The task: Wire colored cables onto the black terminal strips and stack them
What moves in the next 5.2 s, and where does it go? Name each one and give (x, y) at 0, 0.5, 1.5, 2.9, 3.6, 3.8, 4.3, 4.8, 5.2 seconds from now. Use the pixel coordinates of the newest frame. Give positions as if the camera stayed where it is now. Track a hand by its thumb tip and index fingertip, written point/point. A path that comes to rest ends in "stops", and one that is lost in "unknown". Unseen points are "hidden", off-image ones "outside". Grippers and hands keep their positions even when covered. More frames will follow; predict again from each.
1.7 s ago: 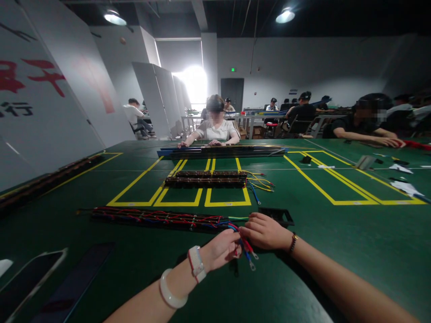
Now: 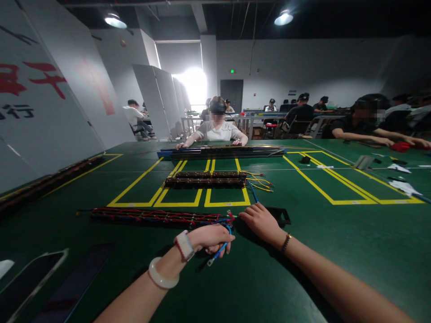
left hand: (240, 236)/(230, 253) (240, 236)/(239, 242) (242, 234)/(245, 238) (243, 236)/(242, 241) (241, 233)/(242, 238) (237, 228)/(242, 239) (243, 234)/(241, 237) (242, 234)/(242, 240) (242, 233)/(240, 240)
right hand: (244, 219)/(240, 217) (232, 233)/(225, 213) (250, 228)/(249, 223) (247, 212)/(251, 212) (246, 240)/(235, 232) (245, 233)/(237, 228) (230, 210)/(234, 217) (240, 227)/(238, 221) (248, 207)/(247, 209)

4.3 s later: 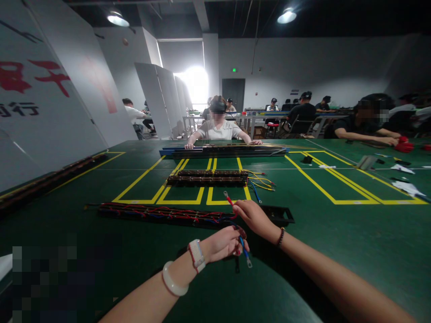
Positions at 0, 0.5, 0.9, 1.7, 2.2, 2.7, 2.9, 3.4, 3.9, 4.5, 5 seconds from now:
right hand: (233, 208)/(236, 215) (243, 225)/(240, 219) (250, 205)/(249, 207) (243, 217)/(237, 210) (253, 217)/(247, 210) (252, 222)/(251, 218) (251, 226)/(252, 223) (246, 234)/(247, 233) (240, 228)/(248, 230) stops

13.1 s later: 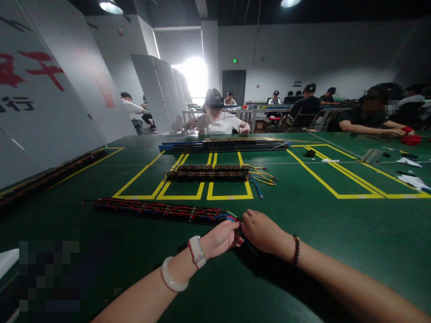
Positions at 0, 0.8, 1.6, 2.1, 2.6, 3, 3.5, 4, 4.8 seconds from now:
small black plastic housing: hidden hidden hidden hidden (280, 221) (275, 209) stops
right hand: (242, 225)/(245, 228) (242, 224)/(246, 225) (244, 231)/(244, 232) (245, 225)/(249, 225) (250, 205)/(253, 206) (249, 208)/(245, 207) (246, 232)/(236, 223) (242, 214)/(239, 215) (215, 207)/(216, 209)

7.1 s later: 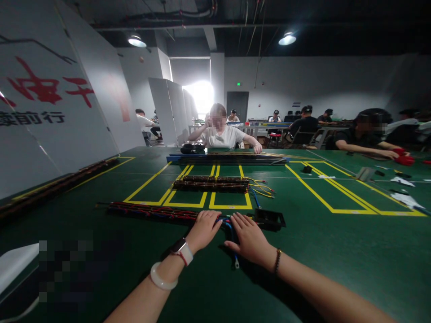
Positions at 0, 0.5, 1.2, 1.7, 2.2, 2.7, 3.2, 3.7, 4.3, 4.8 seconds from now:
black terminal strip with red and blue cables: (172, 214) (171, 213) (171, 215) (171, 214) (177, 208) (210, 194) (209, 193) (209, 193) (204, 197) (203, 199)
small black plastic housing: (270, 220) (270, 220) (270, 220) (270, 220) (273, 215) (293, 203) (275, 202) stops
left hand: (223, 221)/(224, 215) (222, 221)/(223, 217) (223, 222)/(222, 217) (217, 217)/(221, 213) (215, 215)/(219, 211) (217, 217)/(221, 212) stops
right hand: (226, 243)/(230, 218) (236, 231)/(228, 216) (234, 225)/(227, 217) (222, 229)/(225, 216) (224, 211)/(233, 204) (256, 197)/(258, 191) (225, 183)/(230, 181) (217, 185)/(223, 183) (217, 200)/(223, 190) (219, 207)/(224, 193)

